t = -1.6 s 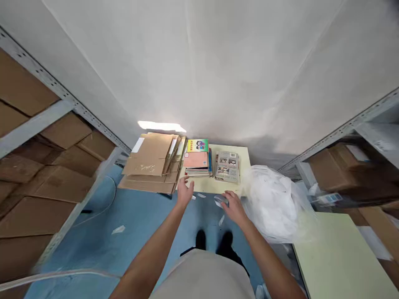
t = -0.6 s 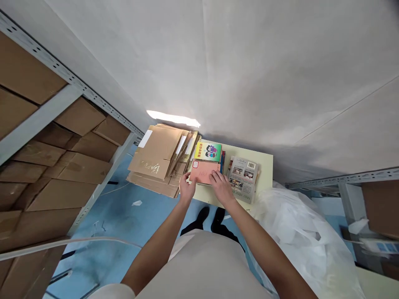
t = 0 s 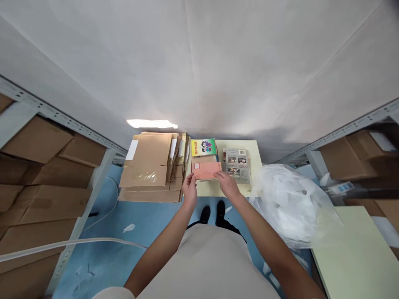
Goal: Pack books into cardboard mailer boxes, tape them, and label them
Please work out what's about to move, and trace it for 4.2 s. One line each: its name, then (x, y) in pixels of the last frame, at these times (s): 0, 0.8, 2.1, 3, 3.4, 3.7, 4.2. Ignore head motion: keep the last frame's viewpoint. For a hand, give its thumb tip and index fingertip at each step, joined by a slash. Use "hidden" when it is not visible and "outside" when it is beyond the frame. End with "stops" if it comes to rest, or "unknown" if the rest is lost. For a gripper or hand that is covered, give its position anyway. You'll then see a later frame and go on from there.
small pink book: (206, 170) (350, 270) outside outside outside outside outside
left hand: (194, 176)/(194, 174) (327, 270)/(319, 260) outside outside outside outside outside
right hand: (222, 180)/(212, 176) outside/(347, 284) outside outside outside outside outside

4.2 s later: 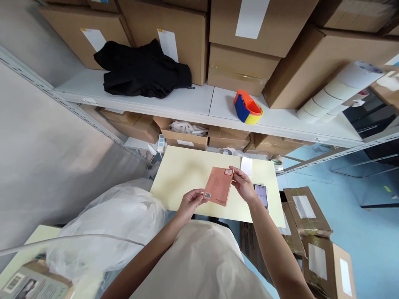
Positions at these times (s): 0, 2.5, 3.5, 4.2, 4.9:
small pink book: (219, 185) (177, 160) (174, 156) stops
orange and blue tape dispenser: (247, 107) (247, 107) (247, 107) (246, 107) (247, 180)
left hand: (204, 196)/(205, 192) (167, 165)/(168, 164) (176, 159)/(174, 153) (253, 109)/(246, 102) (246, 190)/(240, 180)
right hand: (234, 175)/(230, 170) (180, 162)/(180, 160) (190, 166)/(191, 161) unknown

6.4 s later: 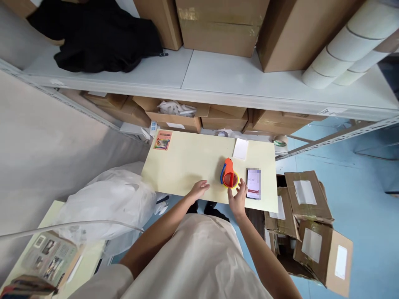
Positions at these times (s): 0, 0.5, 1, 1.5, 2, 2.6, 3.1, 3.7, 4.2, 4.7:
white foam wrapping sheet: hidden hidden hidden hidden (77, 205) (46, 205) (115, 192) (177, 174) (186, 176) (185, 174)
left hand: (210, 186)/(208, 183) (186, 194)/(185, 190) (132, 227)/(135, 219) (99, 231)/(77, 222) (82, 207)/(68, 200) (36, 220)/(53, 210) (81, 193)/(85, 197) (148, 169)/(153, 166) (166, 165)/(168, 161) (175, 183)/(177, 169)
right hand: (229, 189)/(240, 178) (203, 194)/(201, 188) (138, 223)/(140, 214) (85, 214)/(86, 196) (80, 200)/(78, 200) (26, 183)/(39, 174) (137, 190)/(152, 179) (202, 165)/(207, 166) (201, 187)/(210, 181) (196, 187)/(200, 173)

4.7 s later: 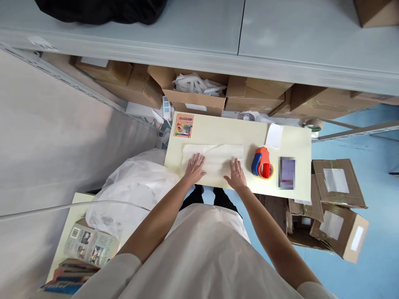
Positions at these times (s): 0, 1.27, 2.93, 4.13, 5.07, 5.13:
small pink book: (183, 125) (185, 127) (234, 167) (231, 164) stops
white foam wrapping sheet: (213, 164) (215, 167) (207, 166) (216, 173) (214, 171) (215, 168)
left hand: (203, 173)/(204, 159) (181, 136)/(180, 135) (225, 181)/(225, 167) (227, 171)/(230, 172) (220, 176)/(221, 166) (219, 174)/(221, 164)

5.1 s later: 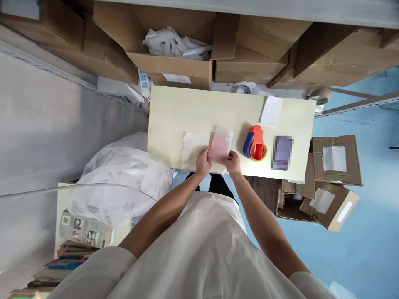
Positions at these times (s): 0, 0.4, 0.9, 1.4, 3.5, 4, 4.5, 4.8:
small pink book: (219, 148) (225, 147) (209, 139) (206, 139) (170, 102) stops
white foam wrapping sheet: (203, 151) (209, 146) (204, 143) (205, 142) (171, 107) stops
left hand: (208, 157)/(210, 146) (220, 156)/(222, 148) unknown
right hand: (223, 158)/(227, 152) (222, 157)/(228, 154) (207, 151)/(206, 146) (201, 153)/(203, 147) unknown

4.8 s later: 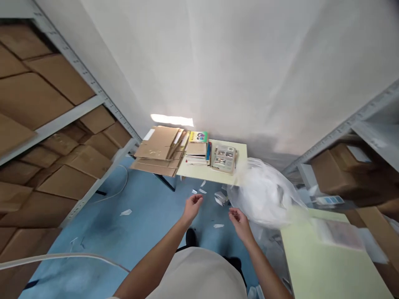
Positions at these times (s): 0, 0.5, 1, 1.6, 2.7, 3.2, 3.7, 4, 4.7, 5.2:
cardboard mailer box: (157, 143) (157, 143) (159, 143) (154, 150) (221, 203) outside outside outside outside outside
left hand: (203, 198)/(203, 197) (155, 175)/(155, 176) (150, 156)/(148, 158) (133, 155)/(134, 159) (206, 166)/(210, 166) (319, 234)/(309, 229) (357, 249)/(367, 248) (367, 258)/(389, 265) (371, 283)/(390, 282) (352, 281)/(365, 281)
right hand: (230, 213)/(228, 210) (172, 178)/(173, 177) (168, 145)/(171, 144) (159, 151)/(163, 154) (254, 242)/(256, 241) outside outside outside outside outside

